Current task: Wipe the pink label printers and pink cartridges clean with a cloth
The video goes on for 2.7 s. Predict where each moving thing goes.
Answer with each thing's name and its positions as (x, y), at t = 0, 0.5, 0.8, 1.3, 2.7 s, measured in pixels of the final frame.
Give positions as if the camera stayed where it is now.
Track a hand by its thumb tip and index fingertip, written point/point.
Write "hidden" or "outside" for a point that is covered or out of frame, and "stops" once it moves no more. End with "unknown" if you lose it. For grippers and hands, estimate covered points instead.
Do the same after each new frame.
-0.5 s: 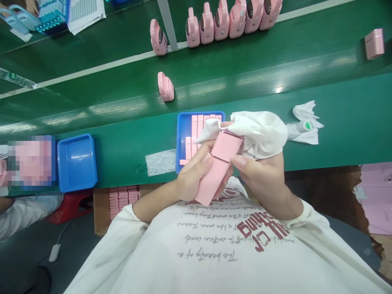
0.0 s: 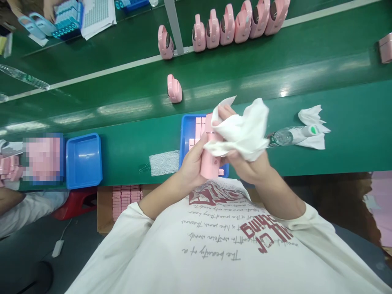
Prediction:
white wiping cloth: (242, 131) (239, 122) (232, 131) (254, 96) (212, 143)
pink rectangular cartridge: (211, 154) (211, 144) (218, 141) (241, 102) (239, 115)
pink label printer with handle: (175, 89) (175, 89) (175, 89) (181, 88) (164, 156)
left hand: (205, 127)/(224, 146) (201, 122)/(222, 144) (212, 125)/(226, 140) (185, 96)/(176, 90) (164, 154)/(164, 152)
right hand: (224, 155)/(212, 128) (249, 115)/(241, 114) (218, 136)/(215, 137) (241, 109)/(242, 106) (213, 141)/(212, 141)

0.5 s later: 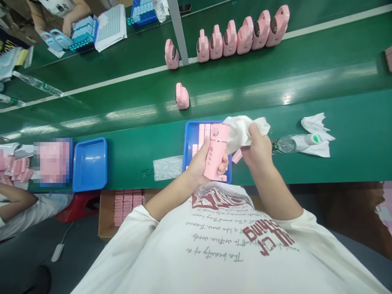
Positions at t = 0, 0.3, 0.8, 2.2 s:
white wiping cloth: (243, 130) (235, 138) (257, 104) (216, 149)
pink rectangular cartridge: (216, 151) (222, 147) (245, 109) (242, 122)
pink label printer with handle: (182, 96) (182, 96) (185, 96) (168, 161)
left hand: (205, 129)/(226, 150) (216, 132)/(230, 147) (190, 103)/(181, 97) (168, 158)/(168, 157)
right hand: (252, 123)/(244, 121) (222, 143)/(219, 143) (245, 116)/(246, 113) (217, 147)/(216, 147)

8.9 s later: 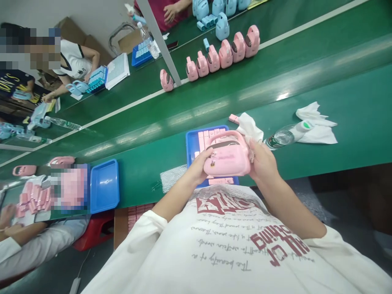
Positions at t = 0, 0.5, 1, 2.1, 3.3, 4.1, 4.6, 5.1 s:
white wiping cloth: (249, 128) (199, 177) (250, 133) (234, 167) (199, 192) (155, 184) (145, 171) (152, 169)
pink label printer with handle: (227, 155) (221, 146) (222, 152) (194, 163) (166, 195) (39, 269) (29, 238) (44, 219)
left hand: (215, 148)/(220, 148) (200, 149)/(214, 152) (207, 149)/(226, 153) (185, 163)/(199, 162) (169, 186)/(179, 176) (77, 241)/(85, 238) (62, 220)/(61, 228) (70, 211)/(60, 220)
right hand: (247, 137)/(238, 134) (210, 179)/(202, 177) (244, 138)/(236, 137) (235, 168)/(233, 170) (180, 191)/(181, 170) (145, 181)/(146, 176) (147, 176)/(142, 169) (153, 176)/(152, 172)

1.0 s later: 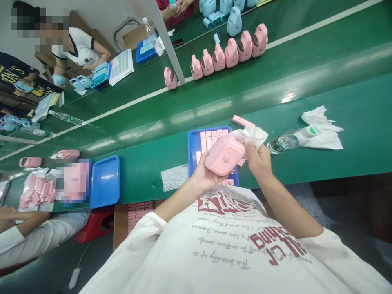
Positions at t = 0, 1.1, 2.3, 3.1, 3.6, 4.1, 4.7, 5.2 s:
white wiping cloth: (252, 136) (235, 168) (198, 193) (155, 182) (145, 168) (152, 166) (147, 169) (145, 169)
pink label printer with handle: (224, 154) (195, 164) (166, 194) (40, 261) (31, 230) (45, 212) (28, 210) (28, 210)
pink label printer with handle: (67, 154) (67, 154) (67, 154) (67, 154) (67, 154) (67, 154) (67, 154) (75, 158)
left hand: (208, 150)/(227, 155) (186, 163)/(200, 162) (169, 185)/(179, 176) (77, 235)/(85, 233) (63, 214)/(62, 221) (71, 205)/(61, 214) (66, 180)/(48, 188) (83, 155)/(85, 152)
right hand: (247, 141)/(239, 139) (236, 170)/(234, 172) (180, 191)/(182, 170) (145, 179)/(146, 173) (147, 173)/(143, 166) (153, 174)/(152, 169) (147, 176)/(147, 172) (147, 176)/(143, 172)

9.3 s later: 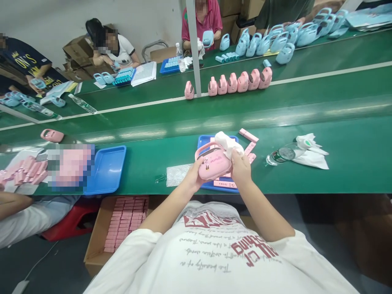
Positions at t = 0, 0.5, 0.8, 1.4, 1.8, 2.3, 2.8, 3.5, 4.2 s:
white wiping cloth: (228, 144) (234, 152) (231, 158) (226, 167) (249, 174) (247, 179) (233, 156) (218, 128) (332, 140)
pink label printer with handle: (214, 162) (214, 163) (214, 170) (211, 179) (191, 171) (185, 158) (193, 114) (202, 112) (202, 112)
pink rectangular cartridge: (251, 158) (251, 158) (251, 158) (251, 158) (251, 158) (249, 161) (230, 123) (215, 113) (215, 113)
left hand: (204, 156)/(211, 158) (202, 155)/(219, 159) (204, 161)/(212, 162) (203, 171)/(208, 168) (185, 169)/(184, 164) (184, 162)/(180, 158) (197, 124)/(188, 120) (204, 138)/(199, 131) (210, 145)/(213, 137)
right hand: (230, 148)/(221, 148) (226, 162)/(220, 155) (219, 152)/(208, 154) (229, 159)/(219, 161) (246, 172)/(245, 169) (242, 167)/(244, 171) (225, 135)/(227, 139) (214, 125)/(216, 125) (322, 146)/(319, 138)

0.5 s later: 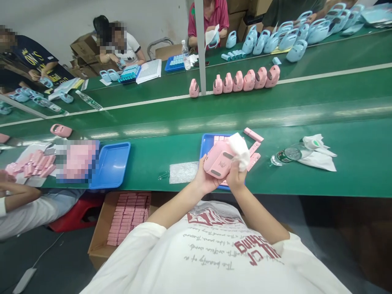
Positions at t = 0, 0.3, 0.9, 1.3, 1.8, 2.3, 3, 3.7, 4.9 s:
white wiping cloth: (239, 150) (236, 156) (230, 165) (252, 173) (250, 179) (237, 155) (222, 127) (342, 140) hidden
pink label printer with handle: (219, 160) (219, 167) (215, 176) (195, 168) (189, 155) (197, 112) (207, 109) stops
pink rectangular cartridge: (254, 161) (254, 161) (254, 161) (254, 161) (253, 160) (235, 122) (220, 111) stops
pink rectangular cartridge: (216, 144) (216, 144) (216, 144) (216, 144) (216, 144) (216, 144) (216, 144) (215, 138) (200, 152)
clear plastic bottle with green cap: (292, 154) (292, 154) (292, 154) (292, 154) (292, 154) (292, 154) (292, 154) (292, 154) (323, 145)
left hand: (206, 153)/(224, 157) (208, 158)/(216, 160) (207, 169)/(211, 166) (189, 167)/(188, 161) (188, 159)/(183, 155) (201, 122)/(192, 118) (207, 136)/(203, 129) (215, 143)/(217, 135) (198, 138)/(211, 144)
right hand: (231, 160)/(224, 153) (223, 150)/(212, 152) (233, 157)/(223, 160) (249, 172)/(249, 169) (246, 166)/(247, 171) (229, 134)/(231, 138) (218, 123)/(220, 124) (331, 146)/(328, 139) (333, 161)/(323, 145)

